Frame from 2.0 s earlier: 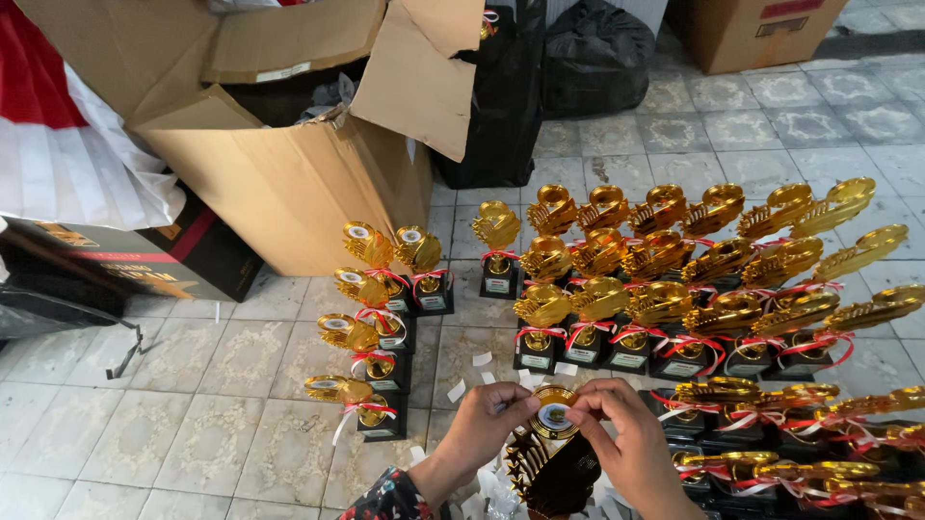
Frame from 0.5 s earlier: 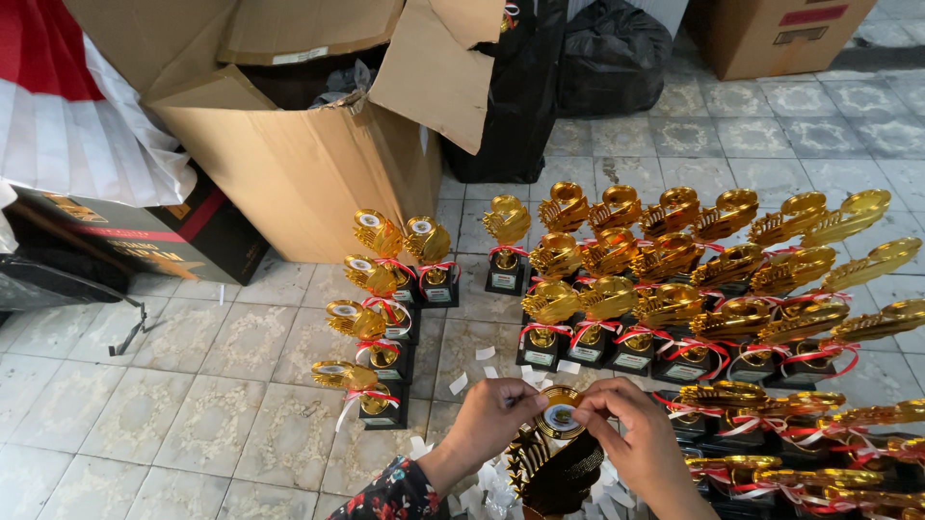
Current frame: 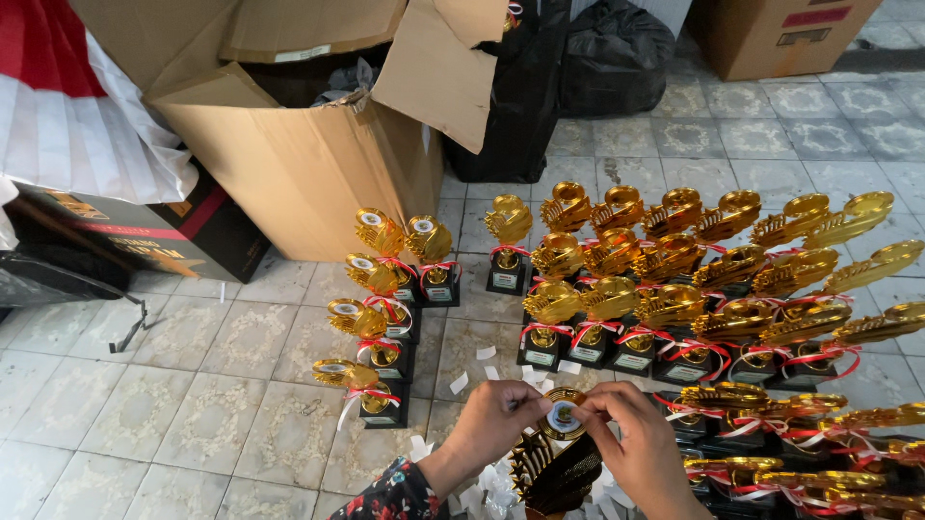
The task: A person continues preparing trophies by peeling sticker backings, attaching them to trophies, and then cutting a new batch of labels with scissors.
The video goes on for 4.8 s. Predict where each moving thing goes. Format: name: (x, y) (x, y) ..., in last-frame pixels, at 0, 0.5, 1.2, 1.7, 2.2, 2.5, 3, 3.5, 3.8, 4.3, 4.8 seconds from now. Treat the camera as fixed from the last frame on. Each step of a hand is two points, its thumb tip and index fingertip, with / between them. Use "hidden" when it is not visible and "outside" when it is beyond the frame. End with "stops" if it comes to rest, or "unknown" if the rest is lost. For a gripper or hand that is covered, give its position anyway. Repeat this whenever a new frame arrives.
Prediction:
gold trophy with black base and ribbon: (556, 465) (555, 466) (552, 459) (524, 457) (442, 315) (436, 298) (435, 288) (438, 295) stops
round logo sticker: (564, 417) (565, 418) (567, 410) (528, 421) hidden hidden hidden (422, 266) stops
round logo sticker: hidden hidden hidden hidden hidden hidden hidden hidden hidden (639, 446) (598, 452)
left hand: (550, 403)/(546, 415) (554, 406)/(544, 420) (549, 397)/(546, 406) (527, 412)/(501, 420) (408, 297)/(436, 280) (407, 285)/(429, 268) (410, 277)/(419, 263) (463, 274)/(457, 256) (626, 408)/(623, 378) (624, 417)/(627, 424) (595, 456)/(608, 465)
right hand: (580, 412)/(587, 416) (579, 416)/(595, 425) (575, 421)/(585, 427) (575, 429)/(564, 413) (576, 443)/(572, 428) (579, 460)/(578, 446) (587, 473)/(582, 451) (588, 459)/(587, 444) (588, 465)/(599, 419) (637, 461)/(643, 457) (615, 475)/(606, 431)

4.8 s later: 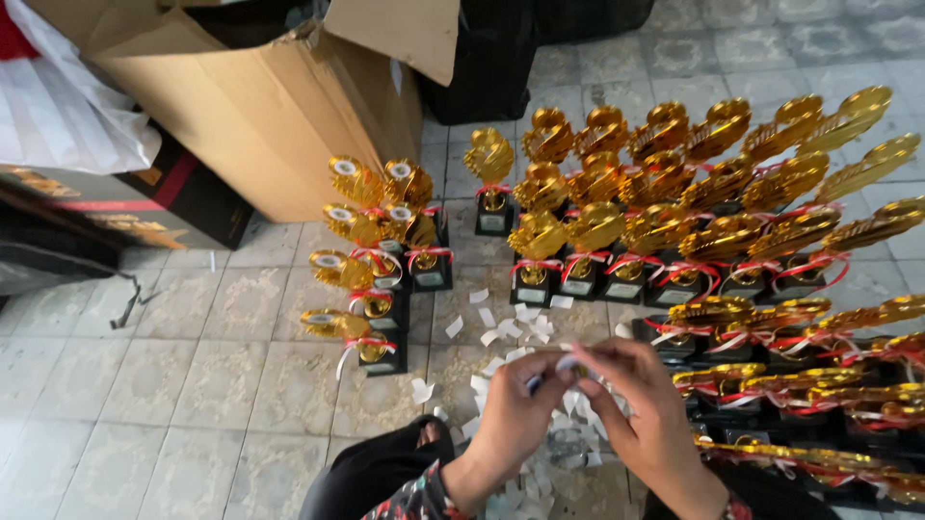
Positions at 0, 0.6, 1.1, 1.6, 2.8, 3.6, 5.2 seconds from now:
left hand: (568, 371)/(581, 378) (572, 356)/(575, 364) (590, 373)/(591, 364) (582, 376)/(590, 353) (570, 375)/(590, 366) (567, 370)/(576, 362) (459, 179)/(453, 132)
right hand: (588, 387)/(576, 346) (604, 373)/(598, 369) (594, 367)/(602, 367) (591, 368)/(590, 371) (594, 382)/(597, 372) (592, 361)/(590, 366) unknown

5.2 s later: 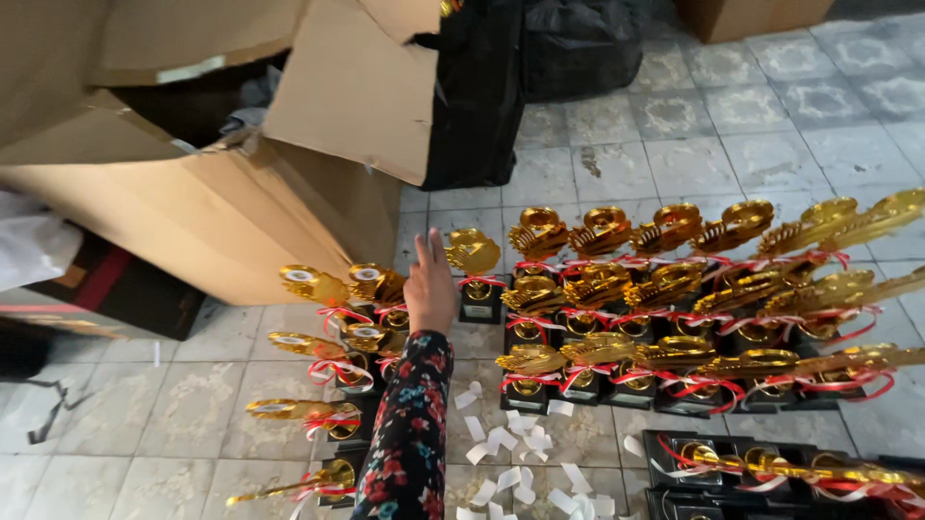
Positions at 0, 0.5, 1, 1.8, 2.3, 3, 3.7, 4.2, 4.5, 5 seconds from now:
gold trophy with black base and ribbon: (476, 272) (466, 296) (489, 514) outside outside outside outside (422, 473) (400, 423) (383, 412)
left hand: (440, 282)/(432, 231) (443, 286)/(441, 283) (477, 426)/(481, 431) outside outside outside outside (380, 456)/(418, 426) (365, 411)/(385, 391) (353, 408)/(364, 359)

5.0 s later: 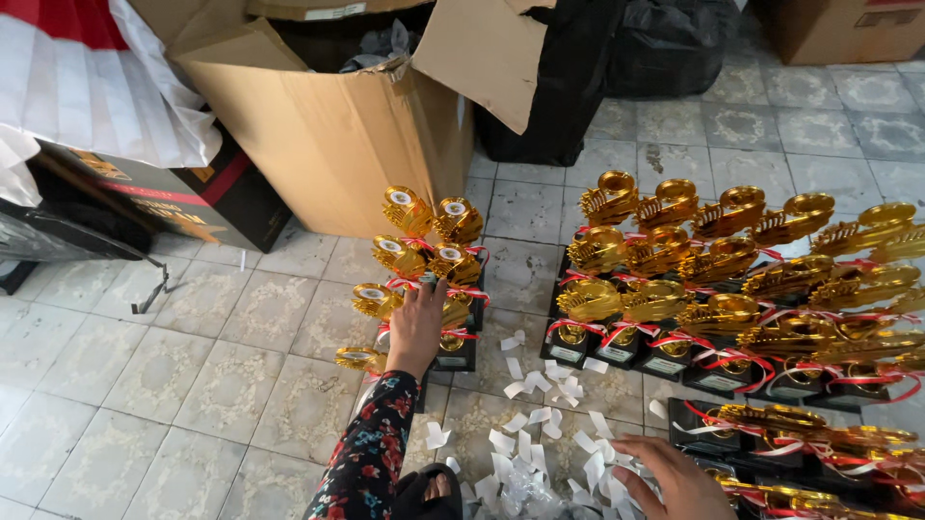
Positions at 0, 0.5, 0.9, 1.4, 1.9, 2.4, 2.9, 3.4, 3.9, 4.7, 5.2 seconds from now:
round logo sticker: hidden hidden (662, 490) (667, 494) (664, 494) (653, 498) (655, 492) (658, 501) (656, 477) (678, 468) (682, 462)
left hand: (424, 317)/(440, 278) (636, 393)/(632, 390) (659, 450)/(671, 441) (642, 468)/(661, 505) (653, 501)/(670, 500) (647, 512)/(661, 496) (658, 499)/(664, 490) (661, 506)/(671, 498) (645, 479)/(634, 481) (604, 355)/(549, 304) (578, 317)/(572, 313)
right hand: (618, 469)/(611, 442) (624, 474)/(635, 441) (663, 491)/(656, 492) (688, 512)/(678, 501) (682, 501)/(682, 496) (670, 502)/(671, 501) (675, 498)/(671, 491) (674, 506)/(680, 507) (742, 486)/(730, 489) (695, 474)/(704, 439) (701, 470)/(698, 474)

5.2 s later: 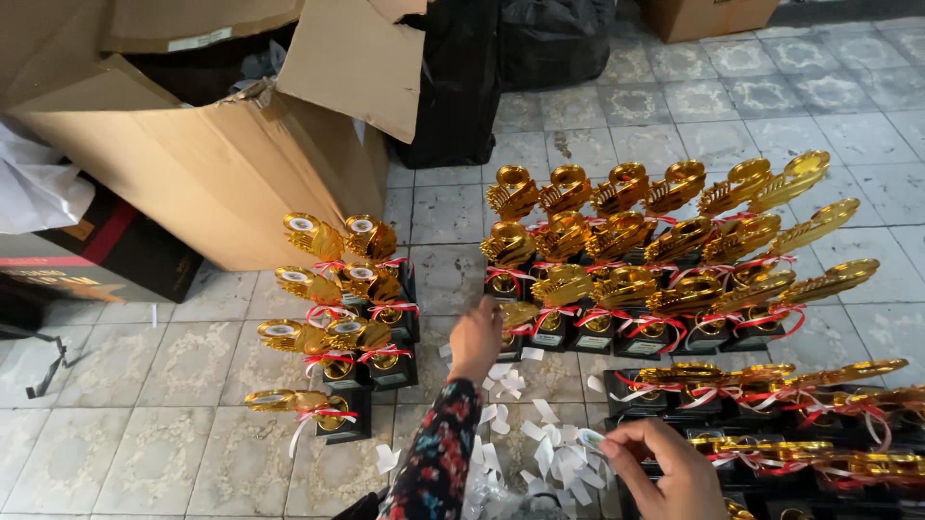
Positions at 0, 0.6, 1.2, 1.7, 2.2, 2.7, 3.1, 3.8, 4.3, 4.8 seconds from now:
gold trophy with black base and ribbon: (509, 325) (565, 455) (592, 473) (588, 473) (589, 474) (575, 484) (500, 468) (386, 414) (366, 416) (366, 416)
round logo sticker: (593, 441) (599, 423) (602, 427) (597, 426) (599, 424) (610, 441) hidden hidden hidden (337, 395)
left hand: (499, 314)/(494, 311) (567, 389)/(564, 400) (581, 399)/(563, 433) (580, 398)/(572, 428) (582, 403)/(553, 437) (597, 421)/(583, 438) (491, 447)/(507, 428) (340, 393)/(358, 388) (399, 398)/(393, 344) (536, 476)/(541, 445)
right hand: (609, 445)/(608, 449) (621, 428)/(623, 427) (620, 422)/(625, 423) (617, 423)/(620, 428) (615, 421)/(624, 418) (618, 433)/(643, 450) (582, 458)/(573, 415) (579, 461)/(574, 437) (567, 467)/(561, 430) (538, 502)/(532, 481)

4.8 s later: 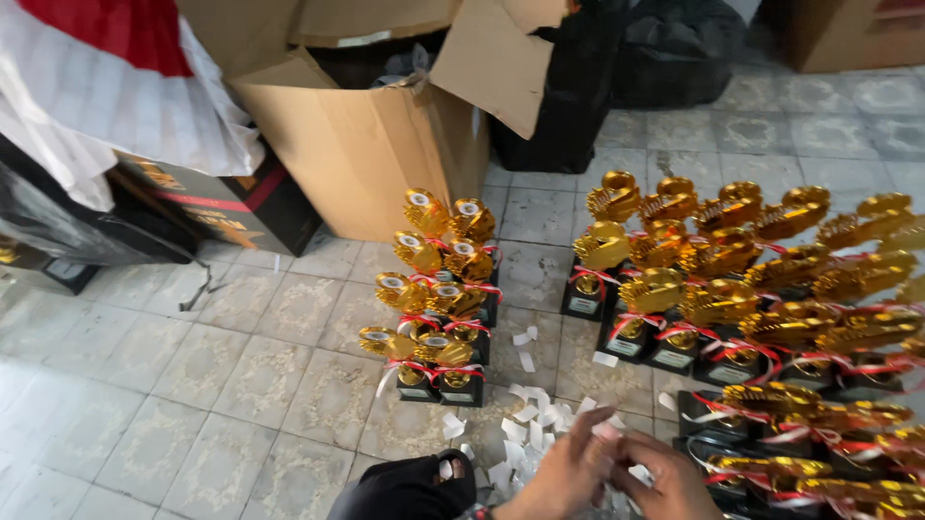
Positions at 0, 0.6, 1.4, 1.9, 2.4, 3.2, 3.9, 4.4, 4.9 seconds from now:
round logo sticker: hidden (622, 430) (629, 434) (633, 431) (629, 436) (623, 407) (665, 418) (676, 434) hidden
left hand: (614, 428)/(617, 413) (613, 432)/(608, 432) (628, 441)/(633, 429) (631, 439)/(638, 430) (617, 446)/(633, 436) (599, 403)/(601, 413) (644, 465)/(669, 411) (578, 281)/(607, 241) (579, 258)/(587, 242)
right hand: (606, 465)/(601, 448) (647, 450)/(639, 427) (643, 432)/(642, 434) (651, 438)/(646, 437) (634, 449)/(643, 447) (659, 453)/(659, 425) (676, 418)/(659, 421) (698, 433)/(696, 441) unknown

